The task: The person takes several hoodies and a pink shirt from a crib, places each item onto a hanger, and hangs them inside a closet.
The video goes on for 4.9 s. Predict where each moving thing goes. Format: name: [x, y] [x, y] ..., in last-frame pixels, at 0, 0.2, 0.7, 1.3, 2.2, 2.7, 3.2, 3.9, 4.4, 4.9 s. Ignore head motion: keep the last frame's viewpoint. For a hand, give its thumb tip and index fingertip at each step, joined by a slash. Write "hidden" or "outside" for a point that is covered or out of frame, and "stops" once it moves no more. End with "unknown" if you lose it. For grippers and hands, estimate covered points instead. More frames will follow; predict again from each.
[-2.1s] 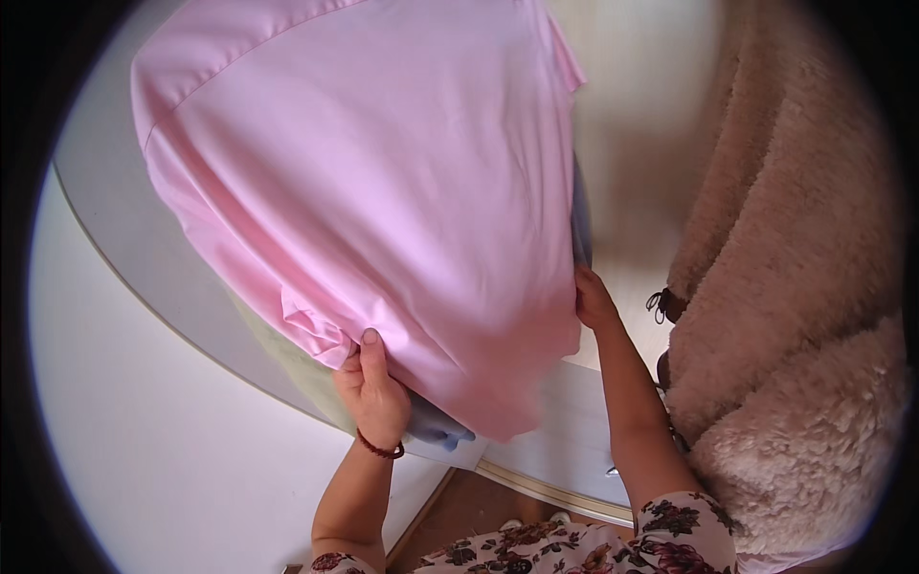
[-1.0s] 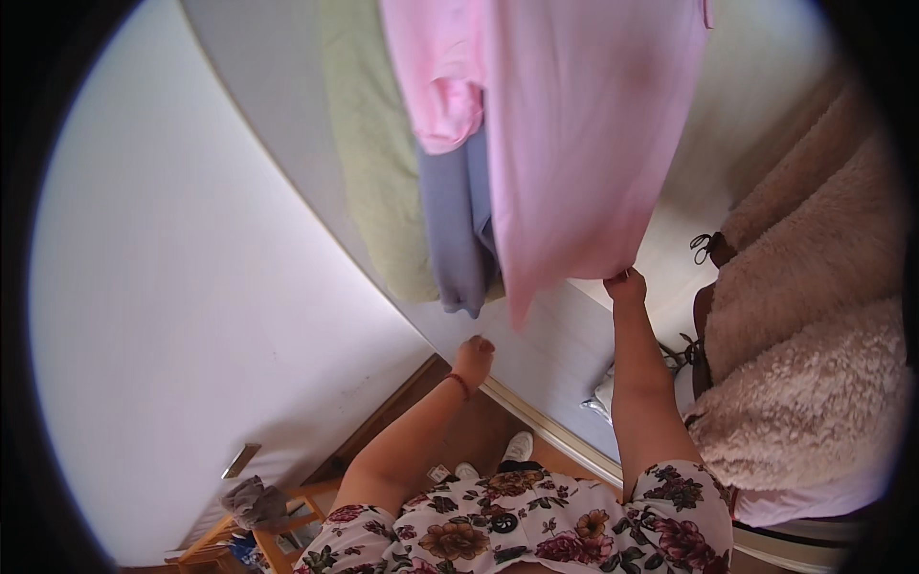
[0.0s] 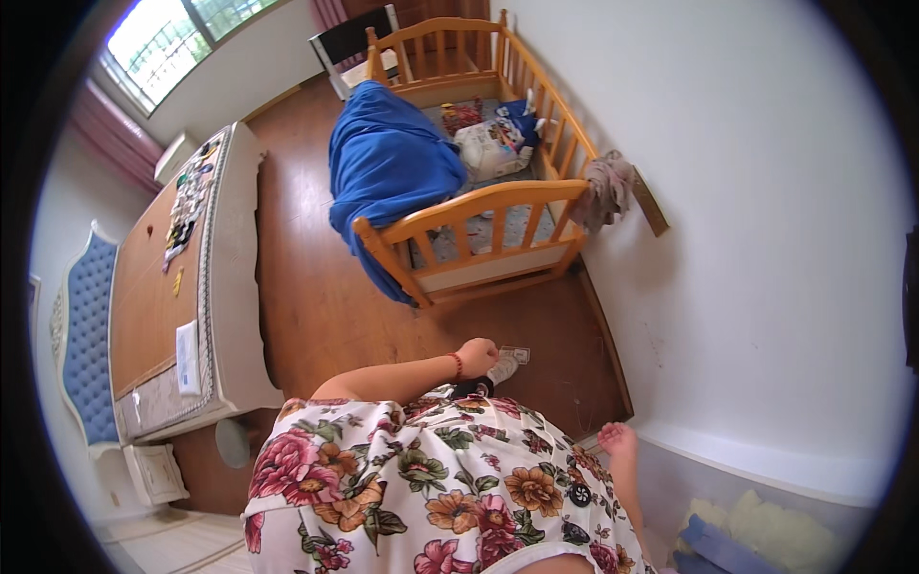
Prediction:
blue hoodie on a hanger: [391, 169] [391, 169] [391, 169] [400, 175] [408, 180] [387, 153] [305, 164] [249, 248] [239, 209] [265, 247]
left hand: [494, 361]/[495, 361] [464, 337]/[468, 337] [402, 216]/[405, 208] [403, 237]/[398, 218] [394, 234]/[391, 223] [352, 222]/[347, 212] [165, 255]/[148, 249] [113, 301]/[84, 327] [161, 330]/[148, 357] [131, 319]/[109, 311]
right hand: [616, 421]/[612, 423] [587, 390]/[584, 391] [538, 251]/[530, 250] [478, 164]/[476, 169] [461, 137]/[452, 130] [369, 77]/[349, 61] [198, 142]/[179, 154] [145, 202]/[142, 209] [123, 179]/[122, 185] [167, 218]/[167, 226]

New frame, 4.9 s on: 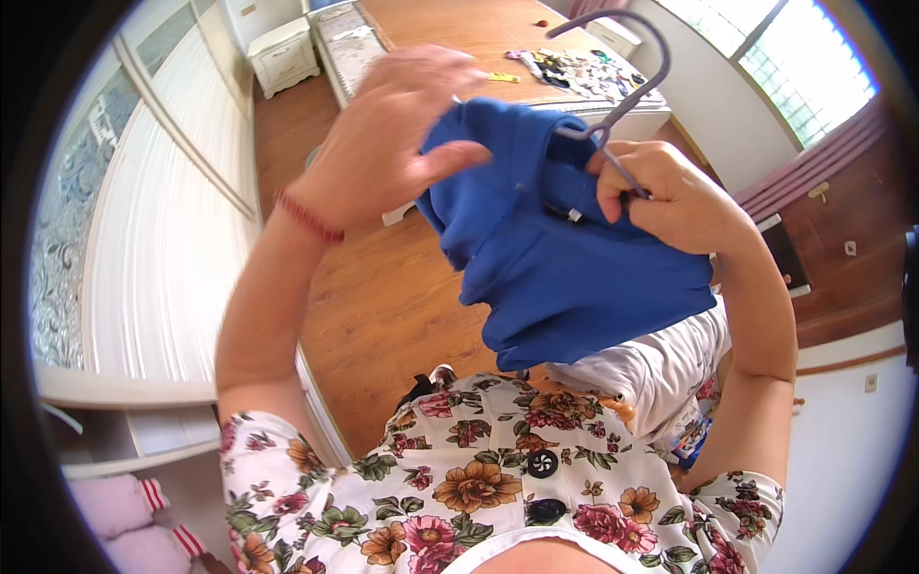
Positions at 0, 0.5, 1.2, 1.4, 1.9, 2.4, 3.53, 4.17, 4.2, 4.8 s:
blue hoodie on a hanger: [567, 251] [493, 257] [444, 246] [467, 238] [454, 261] [507, 275] [453, 288] [451, 319] [452, 321] [448, 305]
left hand: [475, 135]/[478, 78] [410, 167]/[421, 149] [332, 240]/[344, 218] [337, 247]/[354, 222] [313, 226]/[318, 205] [298, 243]/[305, 234] [323, 227]/[344, 214] [332, 303]/[337, 321] [333, 308]/[335, 326] [321, 310]/[316, 299]
right hand: [643, 214]/[629, 211] [635, 168]/[609, 160] [541, 203]/[516, 183] [516, 170]/[507, 177] [587, 262]/[583, 228] [691, 248]/[675, 261] [633, 295]/[632, 271] [641, 308]/[637, 288] [641, 308]/[635, 289] [629, 310]/[622, 287]

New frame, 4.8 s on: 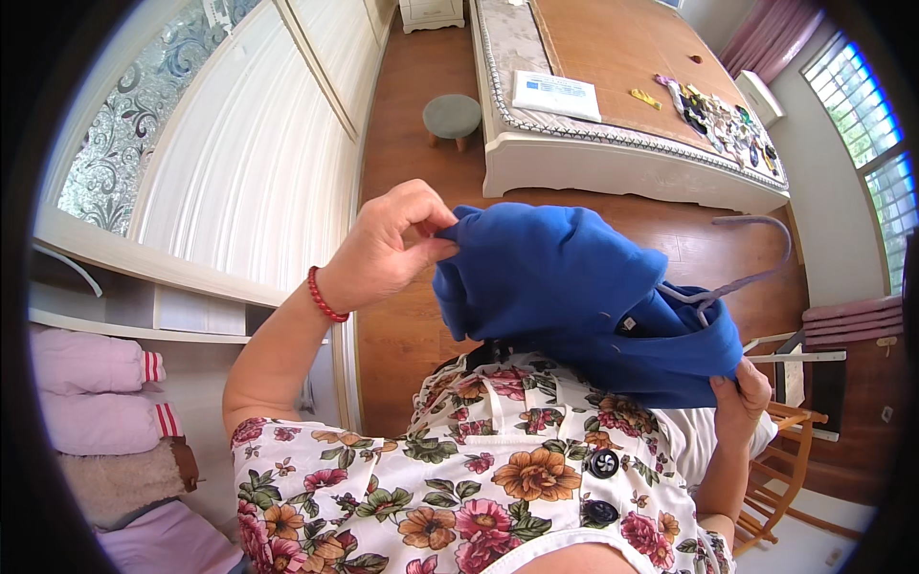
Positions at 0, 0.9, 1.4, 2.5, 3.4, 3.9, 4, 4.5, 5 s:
blue hoodie on a hanger: [582, 298] [607, 266] [605, 280] [523, 275] [334, 164] [227, 333] [207, 359] [186, 181] [267, 571]
left hand: [454, 246]/[454, 233] [496, 170]/[501, 165] [573, 176]/[589, 164] [476, 255]/[478, 241] [157, 23]/[181, 24] unknown
right hand: [716, 376]/[723, 353] [744, 343]/[760, 317] [714, 285]/[715, 263] [621, 133]/[628, 121] [488, 300]/[486, 314] [435, 333]/[425, 346] [461, 337]/[461, 344] [279, 221]/[274, 213] [296, 395]/[293, 398]

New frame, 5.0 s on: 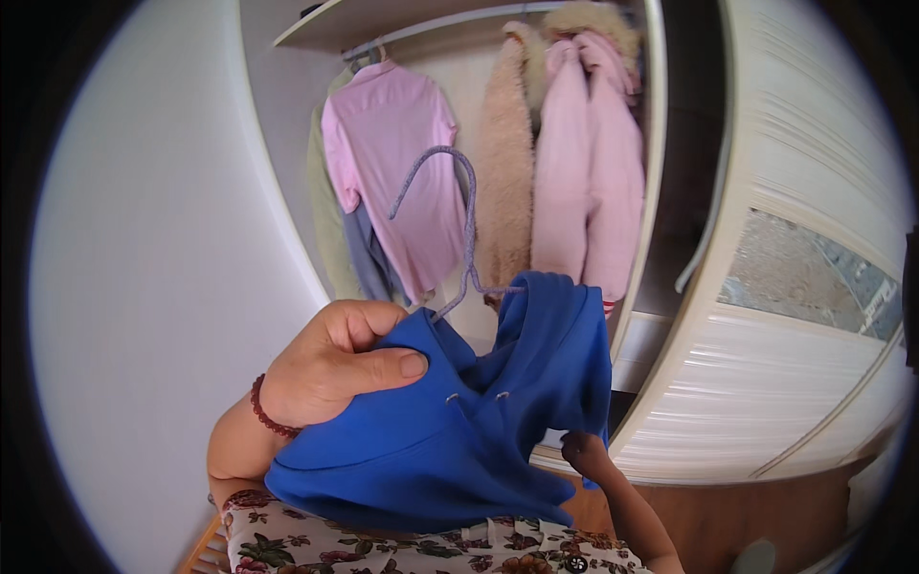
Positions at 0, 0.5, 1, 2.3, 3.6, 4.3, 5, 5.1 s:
blue hoodie on a hanger: [474, 423] [331, 347] [405, 340] [417, 181] [432, 192] [419, 172] [428, 182] [427, 188]
left hand: [422, 360]/[432, 359] [357, 373]/[360, 356] [397, 267]/[405, 249] [387, 140]/[364, 102] [404, 130]/[396, 124] [438, 245]/[437, 240] [430, 295]/[426, 297] [435, 328]/[427, 329]
right hand: [567, 444]/[565, 440] [511, 403]/[495, 383] [452, 365]/[442, 339] [373, 79]/[385, 75] [404, 71]/[405, 68] [455, 257]/[459, 255] [487, 288]/[484, 298] [485, 304]/[482, 309]

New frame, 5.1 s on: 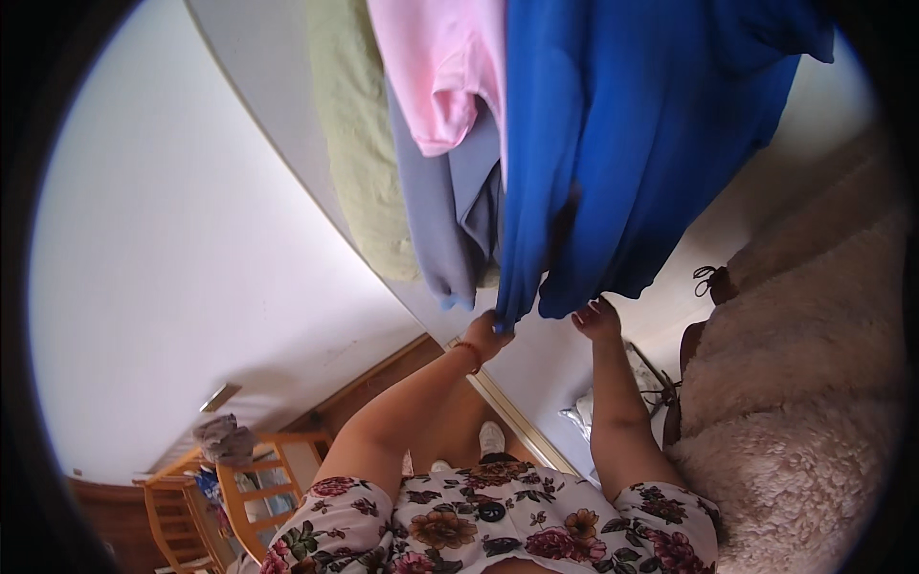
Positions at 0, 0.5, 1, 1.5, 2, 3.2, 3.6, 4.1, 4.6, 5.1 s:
blue hoodie on a hanger: [632, 129] [616, 219] stops
left hand: [513, 330]/[501, 317] [434, 460]/[435, 463] [386, 556]/[388, 550] outside outside outside outside outside outside unknown
right hand: [596, 294]/[588, 295] [499, 410]/[500, 417] [408, 487]/[411, 485] [297, 564]/[300, 565] [269, 559]/[270, 559] [282, 549]/[290, 553] [233, 541]/[240, 547] outside unknown

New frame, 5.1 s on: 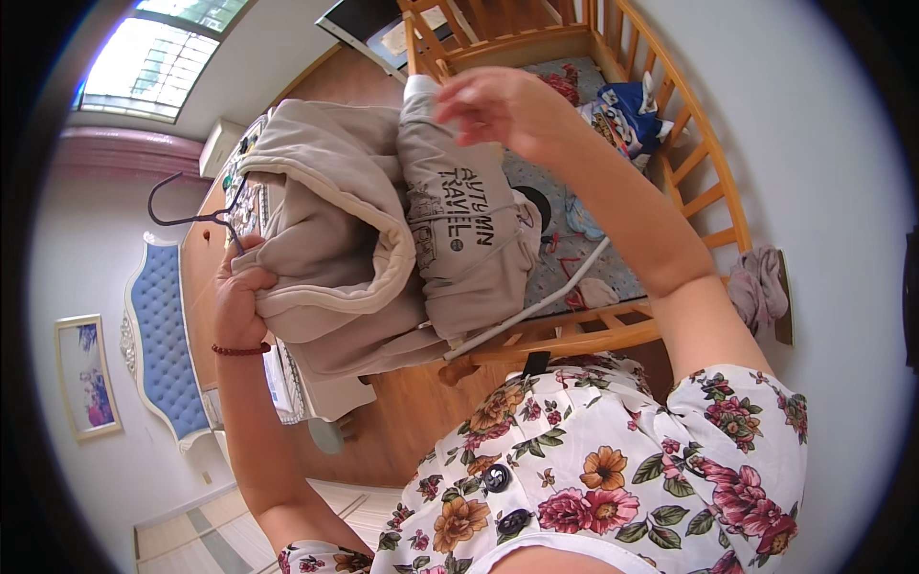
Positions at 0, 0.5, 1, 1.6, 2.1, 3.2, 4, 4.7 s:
beige lettered hoodie on a hanger: [337, 244] [295, 314] [304, 409] [309, 526] [296, 479] [274, 536] [284, 422] [304, 372]
left hand: [272, 278]/[263, 238] [197, 397]/[178, 372] [255, 544]/[221, 519] outside/[233, 554] [225, 517]/[202, 500] [168, 523]/[165, 508] [171, 482]/[170, 468] [244, 539]/[234, 535]
right hand: [466, 95]/[445, 100] [441, 234]/[431, 233] [244, 313]/[205, 266] [341, 546]/[264, 497] [383, 497]/[329, 516] [276, 400]/[248, 344] [200, 452]/[195, 426] [198, 348]/[174, 348]

